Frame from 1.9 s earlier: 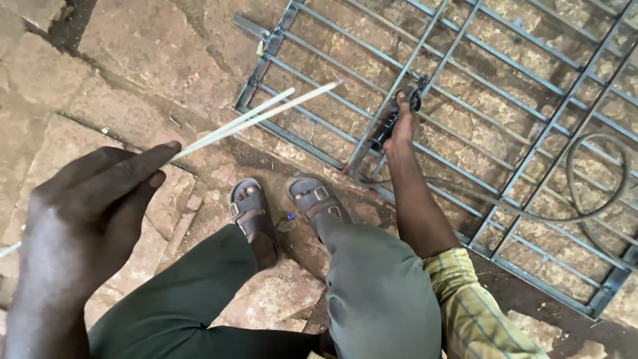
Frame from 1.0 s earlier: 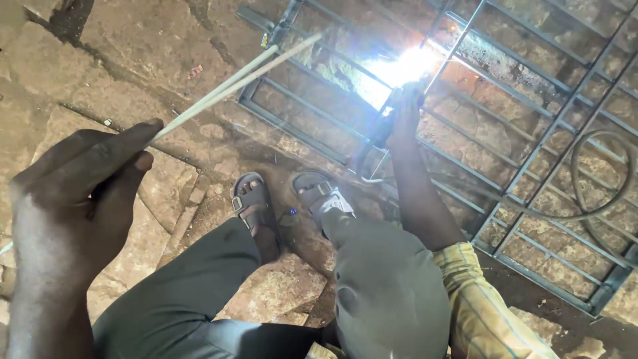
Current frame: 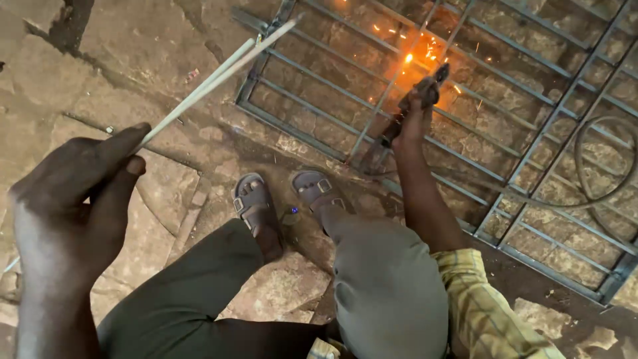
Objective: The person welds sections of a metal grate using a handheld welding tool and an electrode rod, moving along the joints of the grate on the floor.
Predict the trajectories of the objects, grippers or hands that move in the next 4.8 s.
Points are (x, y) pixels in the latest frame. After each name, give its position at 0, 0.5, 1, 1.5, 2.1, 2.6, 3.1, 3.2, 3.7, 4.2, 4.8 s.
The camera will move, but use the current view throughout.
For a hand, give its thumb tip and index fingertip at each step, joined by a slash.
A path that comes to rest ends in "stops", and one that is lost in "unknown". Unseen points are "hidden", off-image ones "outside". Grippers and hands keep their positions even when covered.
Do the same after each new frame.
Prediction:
black and blue electrode holder with cable: (417, 102) (412, 112) (408, 113) (407, 110) (409, 106) (428, 82) (478, 129) (470, 133) (447, 109) (354, 105) (350, 90)
pale welding electrode rod: (177, 113) (166, 108) (167, 108) (165, 103) (163, 99) (154, 118) (99, 143) (89, 146) (103, 153) (133, 137) (123, 139)
pale welding electrode rod: (148, 138) (139, 135) (138, 138) (138, 131) (133, 128) (131, 144) (77, 184) (74, 188) (83, 185) (98, 169) (75, 169)
left hand: (133, 160)/(135, 128) (128, 157)/(125, 127) (132, 155)/(130, 127) (131, 152)/(128, 121) (125, 149)/(122, 119) (135, 158)/(124, 136) (88, 171)/(77, 163) (85, 176)/(76, 165) (106, 172)/(94, 165) (129, 156)/(114, 147) (128, 150)/(116, 139)
right hand: (412, 93)/(415, 93) (423, 94)/(423, 94) (417, 93)/(418, 93) (417, 90)/(416, 93) (420, 85)/(418, 86) (458, 72)/(433, 69) (490, 167)/(455, 120) (492, 179)/(449, 126) (466, 118)/(429, 105) (366, 143)/(349, 118) (361, 129)/(369, 135)

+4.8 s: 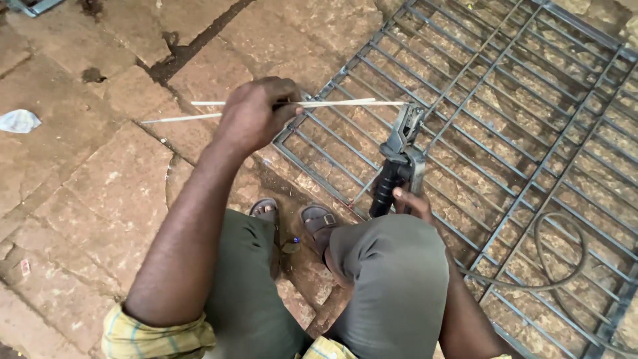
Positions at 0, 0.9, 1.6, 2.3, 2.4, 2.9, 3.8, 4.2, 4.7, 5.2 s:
black and blue electrode holder with cable: (398, 162) (405, 163) (405, 161) (547, 145) (558, 149) (535, 138) (453, 115) (452, 122) (440, 143) (438, 151)
pale welding electrode rod: (304, 104) (304, 116) (298, 120) (629, 36) outside (588, 17) (418, 74) (415, 82) (403, 90) (400, 100)
pale welding electrode rod: (264, 110) (253, 124) (243, 122) (192, 119) (190, 114) (336, 59) (325, 70) (336, 63) stops
left hand: (302, 110)/(298, 103) (299, 121)/(296, 118) (296, 125)/(287, 122) (231, 98)/(225, 100) (232, 94)/(224, 95) (326, 72)/(331, 60) (329, 73)/(332, 72) (338, 70)/(338, 69) stops
right hand: (400, 189)/(402, 198) (410, 199)/(411, 185) (400, 198)/(406, 175) (574, 157)/(546, 146) (581, 167)/(554, 152) (553, 137)/(526, 129) (433, 125)/(445, 126) (432, 132)/(444, 133) (429, 158)/(449, 145) (428, 166)/(455, 155)

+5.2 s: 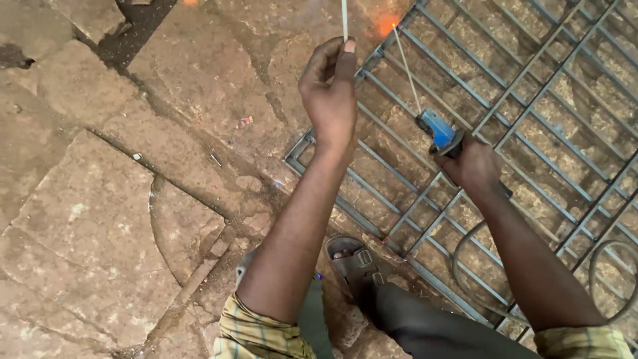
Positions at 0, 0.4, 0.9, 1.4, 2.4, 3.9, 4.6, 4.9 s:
black and blue electrode holder with cable: (447, 140) (448, 140) (447, 137) (446, 137) (444, 141) (442, 136) (477, 121) (482, 108)
pale welding electrode rod: (408, 70) (410, 76) (412, 74) (412, 75) (414, 80) (409, 78) (469, 37) (444, 36)
pale welding electrode rod: (346, 36) (348, 38) (355, 39) (355, 40) (354, 41) (325, 43) (314, 48) (318, 48)
left hand: (349, 49)/(348, 42) (351, 48)/(351, 41) (358, 50)/(357, 44) (359, 51)/(359, 45) (354, 67)/(359, 65) (329, 59)/(345, 51) (317, 57)/(333, 50) (320, 58)/(338, 50)
right hand: (433, 158)/(464, 145) (435, 159)/(464, 146) (433, 156)/(461, 140) (432, 155)/(461, 143) (431, 153)/(459, 142) (428, 153)/(455, 139) (467, 139)/(481, 109) (479, 131)/(497, 85)

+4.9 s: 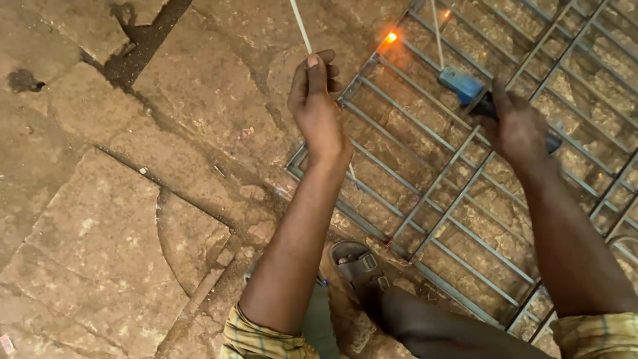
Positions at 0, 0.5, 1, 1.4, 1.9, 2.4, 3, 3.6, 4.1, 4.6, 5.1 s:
black and blue electrode holder with cable: (480, 102) (450, 112) (451, 104) (447, 108) (446, 107) (448, 108) (446, 106) (452, 93) (448, 95) (458, 90) (486, 56)
pale welding electrode rod: (438, 32) (411, 53) (417, 43) (413, 55) (412, 57) (415, 55) (415, 53) (420, 43) (417, 44) (433, 27) (449, 11)
pale welding electrode rod: (310, 52) (312, 51) (315, 54) (317, 51) (317, 53) (322, 53) (323, 55) (327, 55) (333, 57) (329, 55) (330, 61)
left hand: (312, 62)/(330, 53) (315, 61)/(332, 53) (316, 61)/(333, 53) (320, 61)/(336, 55) (320, 61)/(335, 54) (324, 63)/(339, 55) (325, 62)/(341, 56) (330, 63)/(342, 58) (337, 67)/(343, 58) (333, 65)/(345, 59) (334, 71)/(344, 64)
right hand: (478, 125)/(494, 78) (450, 129)/(463, 112) (452, 121)/(464, 89) (450, 124)/(463, 102) (446, 125)/(470, 128) (448, 123)/(464, 106) (443, 122)/(460, 99) (445, 108)/(455, 98) (443, 110)/(456, 96) (458, 104)/(473, 77) (488, 78)/(503, 51)

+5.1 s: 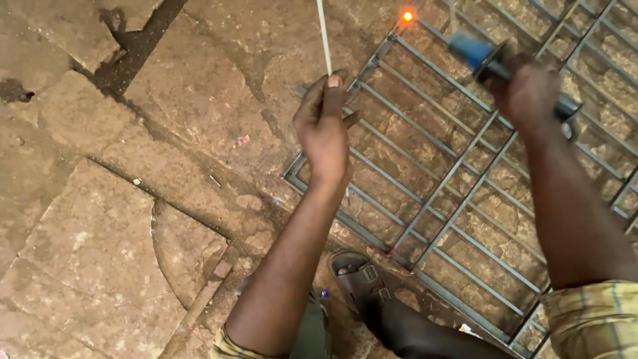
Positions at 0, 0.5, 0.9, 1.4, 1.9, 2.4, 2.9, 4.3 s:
black and blue electrode holder with cable: (490, 64) (462, 83) (461, 81) (461, 80) (461, 80) (460, 78) (456, 75) (471, 64)
pale welding electrode rod: (453, 18) (427, 38) (428, 37) (429, 32) (430, 34) (430, 33) (428, 29) (448, 11)
pale welding electrode rod: (330, 73) (336, 78) (335, 77) (336, 78) (337, 78) (336, 77) (336, 79) (339, 92)
left hand: (333, 83)/(344, 76) (338, 89)/(345, 79) (338, 88)/(344, 79) (338, 89)/(345, 81) (340, 88)/(345, 80) (340, 88)/(344, 79) (338, 88)/(345, 80) (341, 99)/(347, 90)
right hand: (493, 86)/(508, 59) (463, 101)/(482, 89) (463, 99)/(480, 87) (461, 98)/(483, 88) (459, 92)/(478, 94) (461, 94)/(474, 75) (454, 92)/(473, 77) (467, 80)/(491, 48)

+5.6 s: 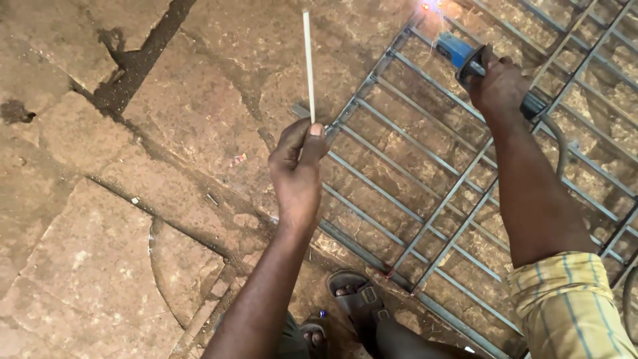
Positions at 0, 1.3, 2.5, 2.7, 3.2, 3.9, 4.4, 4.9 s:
black and blue electrode holder with cable: (475, 66) (482, 63) (483, 73) (487, 72) (484, 72) (496, 80) (490, 77) (474, 73)
pale welding electrode rod: (313, 122) (309, 127) (345, 150) (341, 150) (341, 148) (324, 151) stops
left hand: (316, 134)/(320, 121) (311, 136)/(320, 126) (348, 160)/(361, 152) (345, 160)/(357, 151) (344, 158)/(357, 150) (329, 162)/(341, 152) (324, 161)/(337, 151) (323, 159)/(336, 149)
right hand: (472, 80)/(488, 49) (475, 70)/(476, 66) (487, 76)/(513, 76) (488, 73)/(500, 70) (477, 80)/(487, 71) (506, 76)/(497, 73) (475, 69)/(484, 72) (456, 80)/(471, 66)

